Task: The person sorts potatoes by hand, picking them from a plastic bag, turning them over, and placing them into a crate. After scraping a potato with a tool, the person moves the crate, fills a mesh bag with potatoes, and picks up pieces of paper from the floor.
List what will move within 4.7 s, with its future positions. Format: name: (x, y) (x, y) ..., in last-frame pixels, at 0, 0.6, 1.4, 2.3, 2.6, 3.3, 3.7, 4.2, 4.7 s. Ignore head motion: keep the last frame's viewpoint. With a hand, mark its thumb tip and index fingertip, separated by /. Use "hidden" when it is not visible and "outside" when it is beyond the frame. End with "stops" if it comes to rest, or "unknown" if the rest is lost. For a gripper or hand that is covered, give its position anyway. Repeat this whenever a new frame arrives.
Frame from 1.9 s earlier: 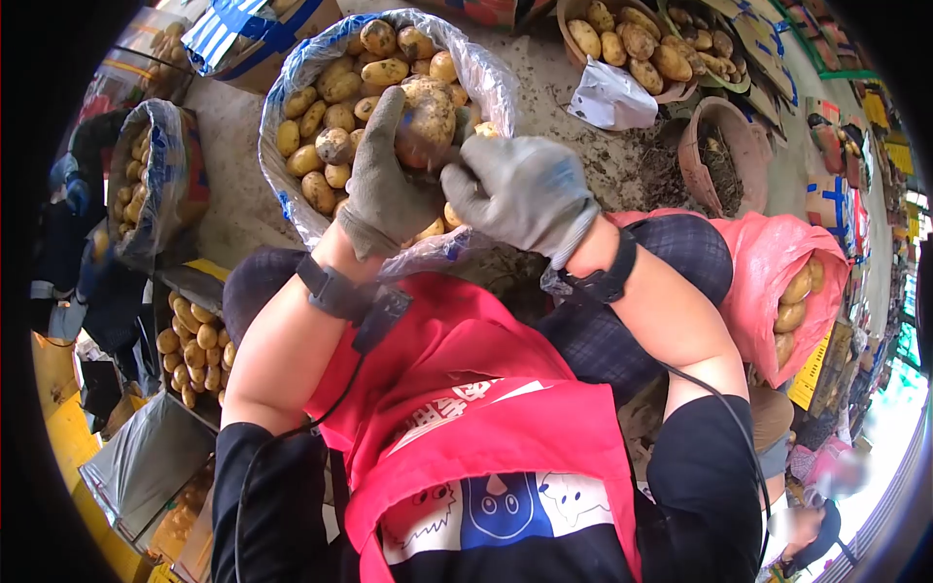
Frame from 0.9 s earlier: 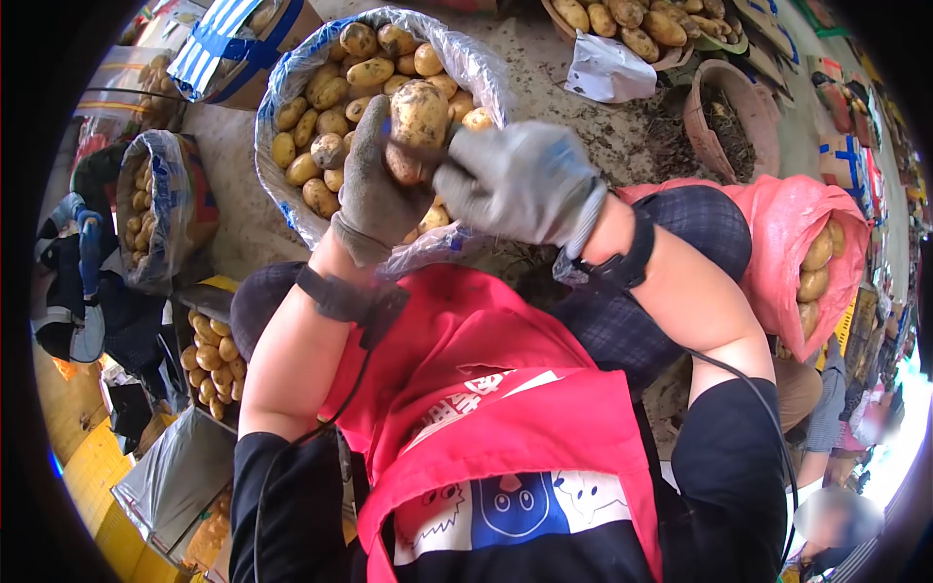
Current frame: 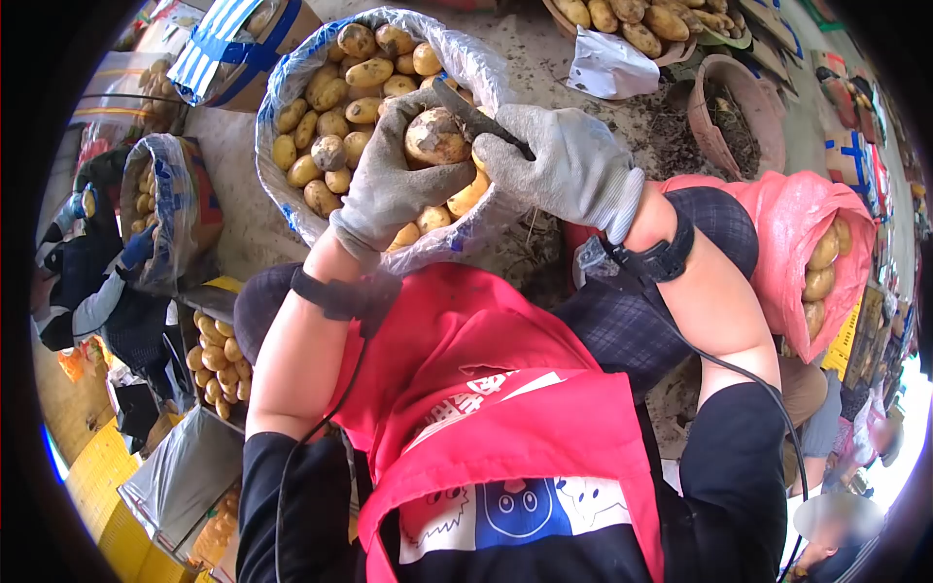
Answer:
dark metal scraper knife: (475, 120) (438, 170) (481, 124) (473, 126) (521, 67) hidden hidden hidden (573, 111)
large muddy potato: (437, 137) (439, 135) (437, 140) (442, 140) (428, 134) (246, 426) hidden hidden hidden
left hand: (470, 173)/(448, 101) (466, 171)/(449, 99) (473, 165)/(451, 113) (443, 152)/(425, 80) (452, 158)/(415, 92) (216, 426)/(227, 410) (173, 277)/(178, 233) (384, 209)/(387, 176) (432, 226)/(409, 155)
right hand: (478, 145)/(500, 145) (457, 187)/(487, 179) (474, 150)/(504, 146) (474, 157)/(504, 158) (520, 95)/(539, 102) (559, 108)/(559, 94) (548, 121)/(537, 87) (530, 114)/(541, 104) (459, 210)/(451, 205)

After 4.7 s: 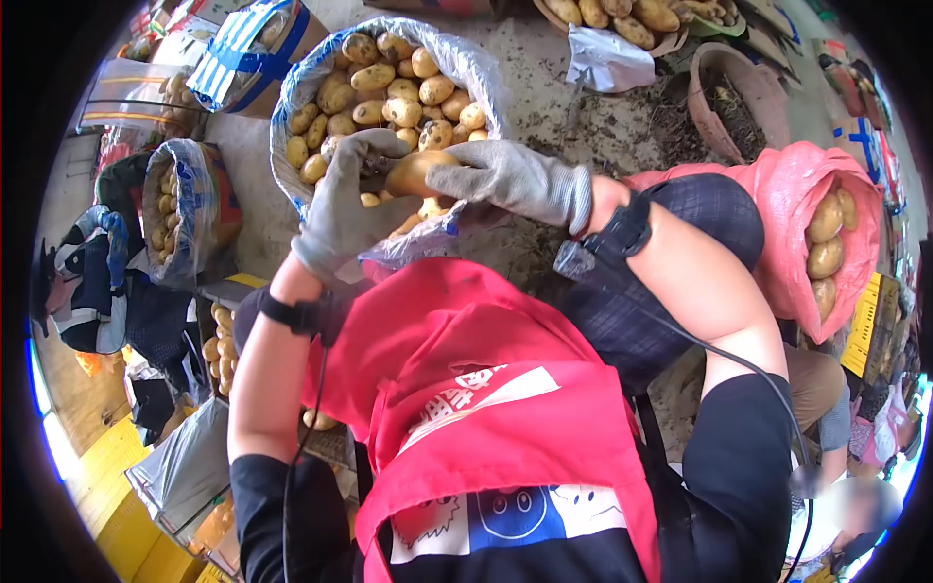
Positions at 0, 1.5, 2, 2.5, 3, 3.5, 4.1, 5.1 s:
smooth oblong potato: (417, 173) (319, 206) (377, 229) (410, 214) (289, 200) (290, 208) (314, 212) (382, 215)
oval yellow potato: hidden (452, 186) (401, 150) (433, 134) (251, 157) (255, 166) (294, 164) (425, 150)
round tan potato: hidden hidden hidden hidden (422, 179) (425, 179) (380, 138) (364, 138)
left hand: (416, 200)/(394, 138) (283, 168)/(304, 150) (373, 182)/(398, 143) (427, 159)/(433, 121) (243, 169)/(269, 144) (242, 183)/(240, 163) (273, 173)/(280, 152) (327, 145)/(415, 130)
right hand: (434, 179)/(434, 182) (442, 199)/(458, 167) (425, 107)/(415, 114) (451, 151)/(444, 99) (420, 171)/(434, 152) (412, 185)/(445, 174) (400, 120)/(370, 123) (419, 107)/(413, 80)

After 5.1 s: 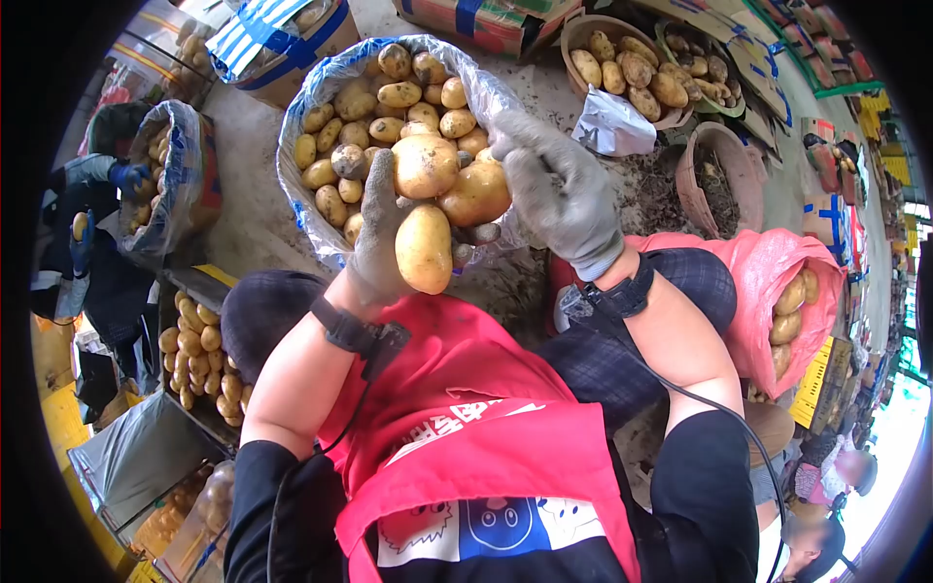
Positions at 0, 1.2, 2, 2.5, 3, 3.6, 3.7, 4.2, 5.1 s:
oblong golden potato: hidden hidden hidden hidden hidden hidden hidden (368, 144) (351, 188)
dirt-speckled oval potato: hidden hidden hidden hidden (443, 170) (443, 170) (443, 170) (443, 170) (427, 118)
left hand: (385, 161)/(468, 169) (234, 435)/(244, 413) (331, 566)/(320, 561) (202, 432)/(190, 426) (312, 176)/(304, 150) (392, 203)/(372, 184) (388, 200)/(369, 183) (336, 158)/(373, 129) (328, 133)/(362, 127)
right hand: (507, 158)/(501, 128) (471, 206)/(461, 193) (550, 211)/(535, 187) (523, 203)/(499, 174) (513, 180)/(513, 150) (528, 177)/(530, 152) (529, 181)/(531, 156) (501, 201)/(503, 180) (439, 113)/(423, 110)

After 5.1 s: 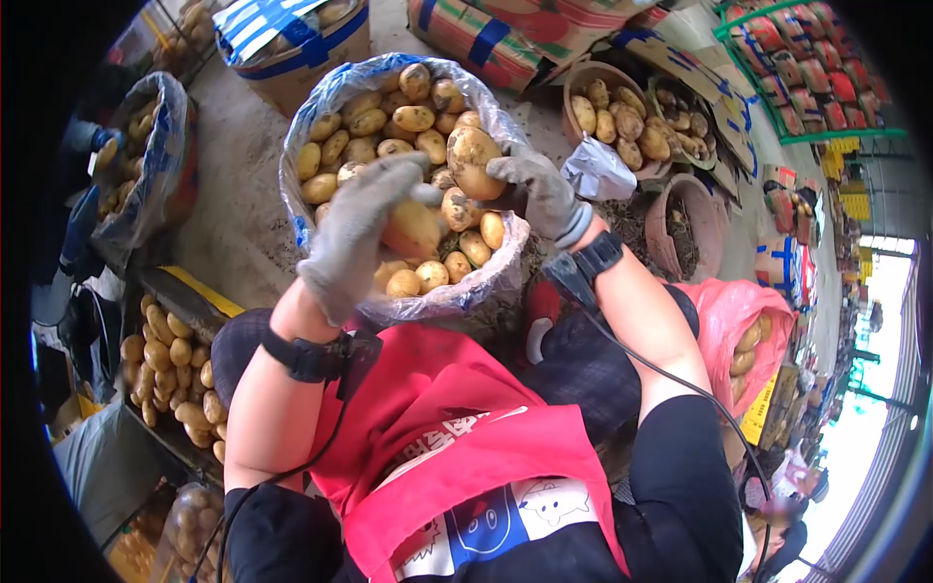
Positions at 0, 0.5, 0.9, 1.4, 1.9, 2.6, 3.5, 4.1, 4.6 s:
oblong golden potato: (413, 229) (526, 298) (530, 284) (513, 288) (515, 295) (510, 292) hidden hidden hidden
dirt-speckled oval potato: (474, 162) (539, 242) (544, 231) (532, 236) (530, 239) (533, 233) (475, 219) (202, 427) hidden
left hand: (405, 167)/(424, 163) (557, 280)/(551, 217) (559, 254)/(552, 223) (538, 271)/(542, 218) (543, 275)/(541, 220) (539, 270)/(533, 217) (475, 259)/(466, 212) (194, 428)/(191, 415) (439, 220)/(416, 192)
right hand: (497, 165)/(472, 153) (578, 247)/(571, 222) (589, 236)/(584, 218) (565, 244)/(566, 219) (554, 248)/(554, 220) (579, 239)/(572, 215) (566, 220)/(554, 217) (570, 225)/(558, 205) (602, 208)/(602, 188)

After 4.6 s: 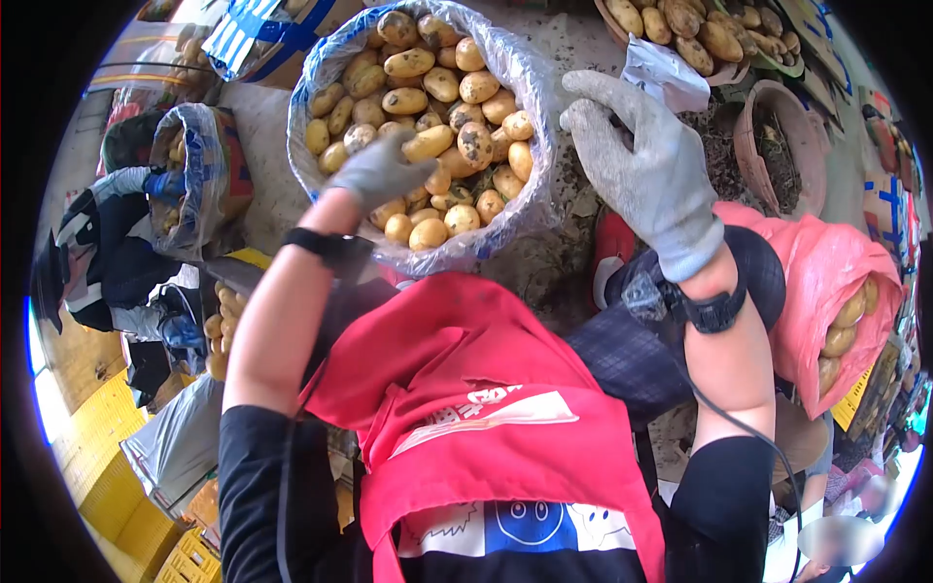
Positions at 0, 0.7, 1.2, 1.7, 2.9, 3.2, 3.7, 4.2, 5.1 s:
pale blemished potato: hidden (326, 214) (221, 491) (189, 571) hidden hidden hidden hidden hidden
long yellow potato: (405, 101) (405, 101) (405, 101) (405, 101) (405, 101) (412, 62) (460, 109) (432, 165) (315, 201)
left hand: (426, 167)/(407, 142) (308, 278)/(311, 161) (215, 500)/(205, 478) (193, 575)/(186, 552) (351, 99)/(349, 95) (416, 62)/(396, 53) (427, 116)/(432, 72) (387, 170)/(427, 136) (252, 157)/(289, 135)
right hand: (579, 116)/(575, 87) (553, 143)/(549, 121) (511, 190)/(516, 179) (491, 184)/(495, 183) (558, 122)/(561, 92) (551, 92)/(560, 75) (490, 123)/(492, 89) (455, 203)/(459, 149) (415, 83)/(415, 52)

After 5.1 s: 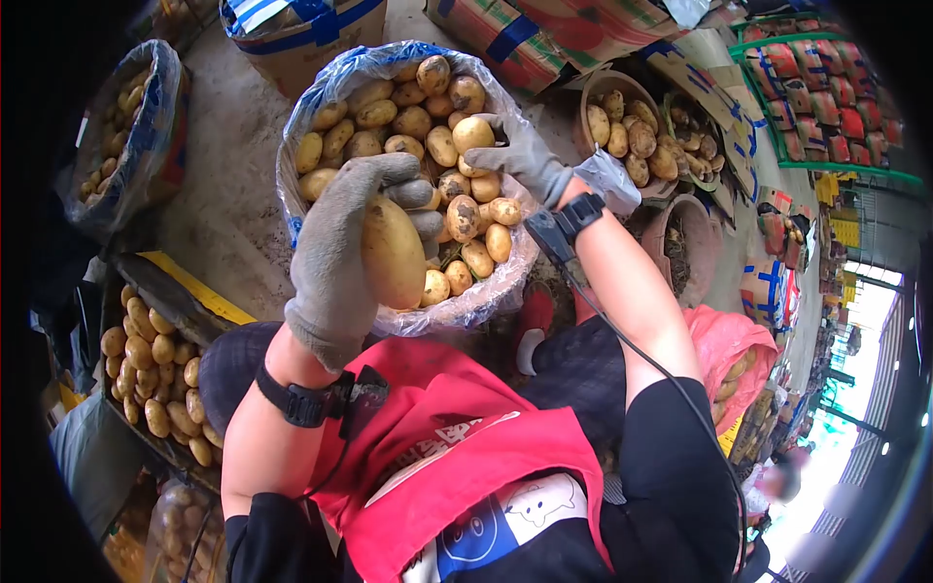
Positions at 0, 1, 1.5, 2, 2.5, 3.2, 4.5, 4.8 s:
long yellow potato: (391, 251) (482, 341) (481, 321) (343, 255) (360, 238) hidden (504, 298) (491, 420)
round yellow potato: (474, 138) (530, 263) (510, 266) (339, 154) (378, 131) (496, 226) hidden hidden
round yellow potato: hidden hidden (499, 204) (279, 154) (317, 136) (521, 273) (520, 234) (497, 340)
plump yellow potato: hidden hidden hidden hidden hidden (604, 322) (561, 282) (556, 381)
left hand: (367, 174)/(406, 168) (532, 287)/(536, 226) (484, 244)/(511, 231) (234, 168)/(324, 126) (258, 130)/(367, 114) (524, 300)/(521, 236) (527, 304)/(548, 253) (446, 338)/(550, 320)
right hand: (474, 156)/(472, 120) (476, 173)/(466, 144) (518, 248)/(481, 164) (483, 175)/(485, 156) (474, 202)/(476, 175) (627, 281)/(585, 266) (604, 283)/(591, 251) (603, 369)/(615, 301)

